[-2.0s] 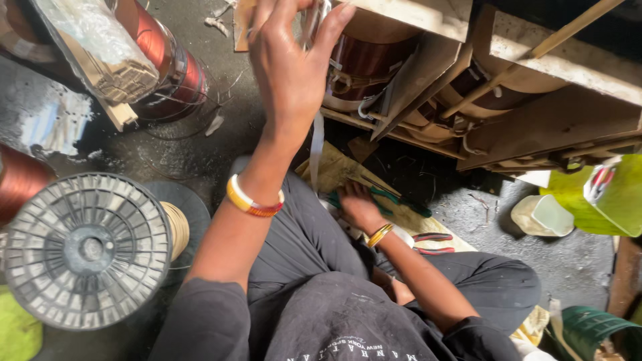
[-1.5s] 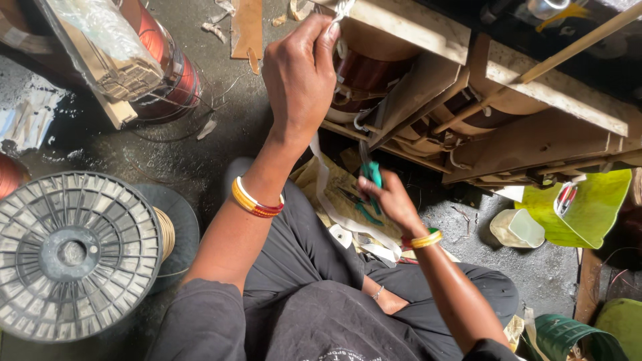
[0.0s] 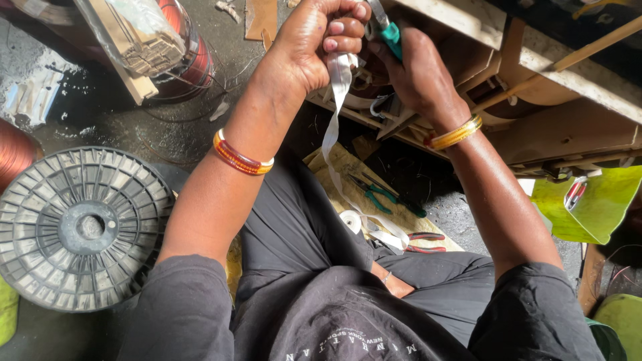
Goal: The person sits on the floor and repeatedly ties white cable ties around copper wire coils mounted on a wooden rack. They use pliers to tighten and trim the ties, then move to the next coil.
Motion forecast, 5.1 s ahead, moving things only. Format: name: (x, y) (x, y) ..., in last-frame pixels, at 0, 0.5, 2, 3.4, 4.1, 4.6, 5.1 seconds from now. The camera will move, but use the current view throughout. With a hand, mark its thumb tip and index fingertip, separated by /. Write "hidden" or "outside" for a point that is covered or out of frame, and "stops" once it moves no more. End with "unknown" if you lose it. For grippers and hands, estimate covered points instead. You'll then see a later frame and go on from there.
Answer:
green-handled cutting pliers: (389, 35) (392, 214) (401, 282) stops
white tying tape: (338, 95) (323, 126) hidden (398, 131) (388, 138) (397, 134) (417, 136)
left hand: (357, 8)/(352, 17) (319, 64)/(331, 78) (410, 96)/(412, 84) (427, 97)/(428, 86) (415, 98)/(424, 92) (427, 89)/(427, 96) (409, 111)/(405, 102)
right hand: (373, 51)/(390, 55) (385, 231)/(394, 216) (437, 118)/(448, 107) (427, 122)/(435, 104) (430, 112)/(436, 103) (423, 130)/(430, 111) (430, 125)/(442, 112)

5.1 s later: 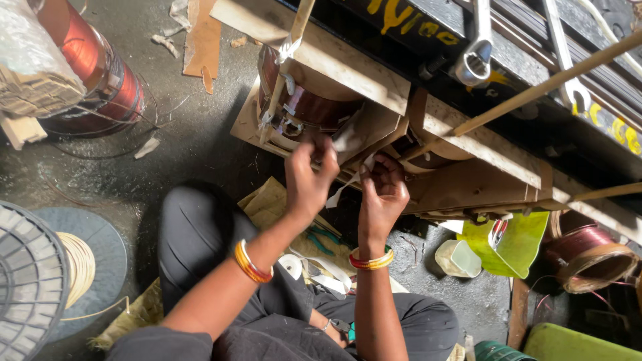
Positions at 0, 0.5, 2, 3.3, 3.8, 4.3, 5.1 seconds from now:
green-handled cutting pliers: (349, 331) (349, 331) (349, 331) (349, 331) (349, 331) (349, 331) (364, 342)
white tying tape: (351, 180) (356, 174) (338, 180) (350, 205) (347, 200) (346, 213) (371, 237)
left hand: (341, 157)/(337, 149) (357, 163)/(356, 162) (358, 146)/(349, 158) (345, 163)/(362, 149) (331, 161)/(331, 155) (318, 181)/(316, 185) (368, 173)/(343, 140)
right hand: (365, 169)/(376, 156) (367, 177)/(367, 170) (367, 190)/(362, 181) (361, 178)/(355, 174) (386, 194)/(377, 190) (365, 214)/(352, 200) (360, 353)/(367, 340)

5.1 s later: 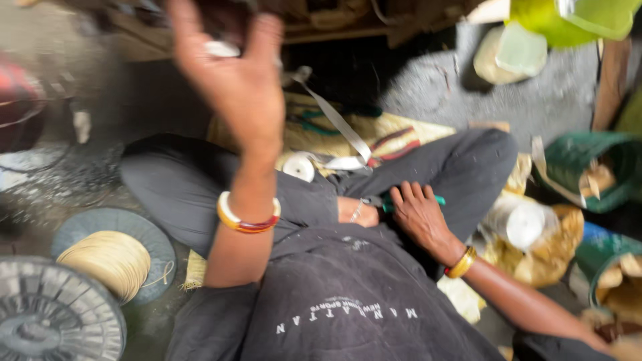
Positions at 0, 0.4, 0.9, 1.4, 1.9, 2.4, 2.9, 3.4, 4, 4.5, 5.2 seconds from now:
green-handled cutting pliers: (393, 204) (366, 82) (301, 21) (289, 8) (384, 170) (376, 202) stops
white tying tape: (326, 108) (304, 117) (275, 101) (258, 77) (259, 108) (340, 90) (319, 75) (332, 65) (308, 39) (309, 37) (331, 93)
left hand: (271, 18)/outside (243, 8)/outside (235, 1)/(251, 18) (237, 2)/(244, 16) (232, 76)/(249, 81) (288, 115)/(283, 113) outside (311, 68)/(305, 70) (237, 28)/(247, 25) (240, 22)/(248, 20) (300, 33)/(287, 4)
right hand: (397, 212)/(399, 198) (363, 102)/(369, 90) (288, 44)/(291, 20) (275, 36)/(268, 0) (381, 192)/(387, 175) (357, 89)/(349, 93) outside (311, 26)/(316, 33) (316, 3)/(315, 19) (314, 7)/(318, 29) (320, 11)/(329, 16)

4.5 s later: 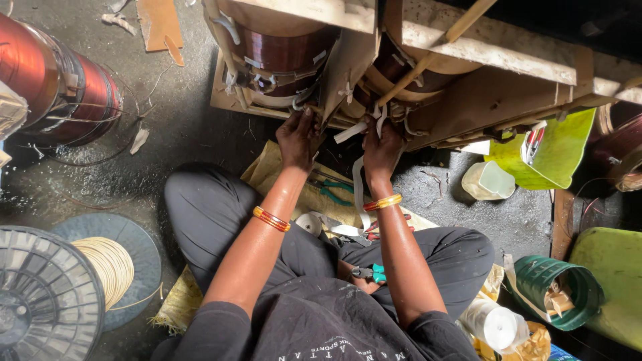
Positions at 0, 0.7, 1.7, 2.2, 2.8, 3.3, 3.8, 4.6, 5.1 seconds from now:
white tying tape: (359, 135) (364, 178) (383, 126) (358, 191) (356, 185) (370, 200) (358, 178) (361, 172) (348, 202)
left hand: (310, 111)/(316, 111) (360, 131)/(357, 111) (378, 121)/(367, 112) (376, 115)/(365, 107) (355, 121)/(352, 125) (365, 121)/(366, 126) (363, 128)/(368, 126) (361, 127)/(362, 132) (367, 133)/(364, 127)
right hand: (370, 118)/(367, 132) (370, 121)/(374, 127) (384, 139)/(384, 126) (380, 132)/(374, 127) (377, 131)/(373, 124) (388, 150)/(381, 148) (373, 150)/(388, 136) (373, 124)/(368, 124) (374, 122)/(371, 121)

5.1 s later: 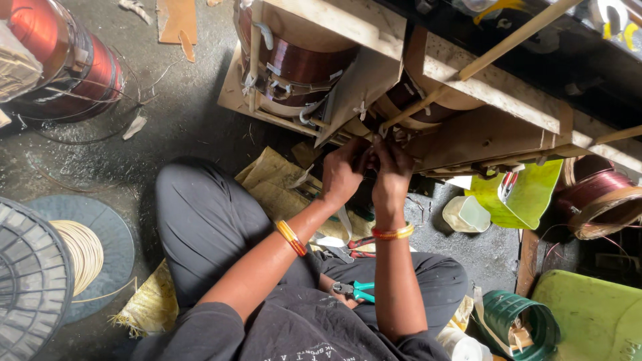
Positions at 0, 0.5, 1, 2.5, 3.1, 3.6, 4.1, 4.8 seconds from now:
green-handled cutting pliers: (358, 291) (358, 291) (358, 291) (358, 291) (358, 291) (355, 288) (403, 195) (387, 154)
white tying tape: (343, 215) (336, 206) (334, 212) (355, 178) (362, 155) (340, 215) (336, 223) (346, 189)
left hand: (371, 150)/(370, 144) (355, 151)/(361, 142) (353, 143)/(353, 140) (360, 144)/(361, 138) (351, 155)/(357, 140) (376, 136)/(371, 136) (365, 154)/(369, 141) (360, 143)/(359, 153)
right hand: (380, 141)/(376, 139) (400, 139)/(395, 144) (371, 151)/(368, 146) (382, 150)/(376, 144) (398, 135)/(394, 126) (350, 306)/(362, 275) (401, 207)/(393, 203) (375, 164)/(382, 149)

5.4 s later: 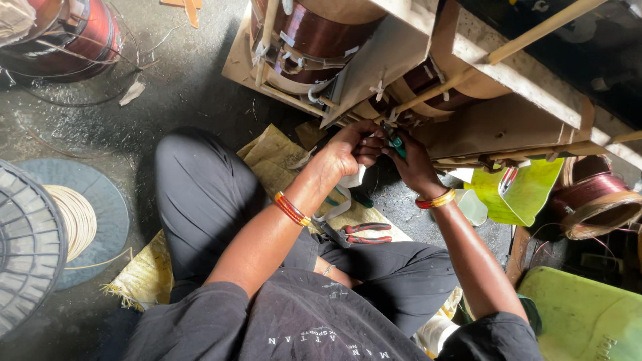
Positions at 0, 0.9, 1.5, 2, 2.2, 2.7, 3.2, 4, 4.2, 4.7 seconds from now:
green-handled cutting pliers: (396, 143) (358, 262) stops
white tying tape: (353, 178) (400, 193) (449, 198) (447, 196) (470, 230) (423, 204) (412, 207) (485, 154) (480, 182) (425, 203)
left hand: (377, 128)/(371, 136) (396, 172)/(409, 168) (542, 56)/(554, 42) (557, 58)/(555, 47) (515, 91)/(508, 89) (442, 136)/(453, 123) (442, 103)/(439, 107) (499, 117)/(507, 134) (508, 130)/(514, 143) (494, 118)/(485, 141)
right hand: (384, 150)/(388, 131) (416, 194)/(400, 184) (595, 79)/(626, 70) (568, 75)/(575, 63) (554, 141)/(555, 136) (487, 116)/(488, 113) (509, 117)/(513, 113) (495, 158)/(482, 152) (526, 166)/(550, 157) (505, 123)/(487, 131)

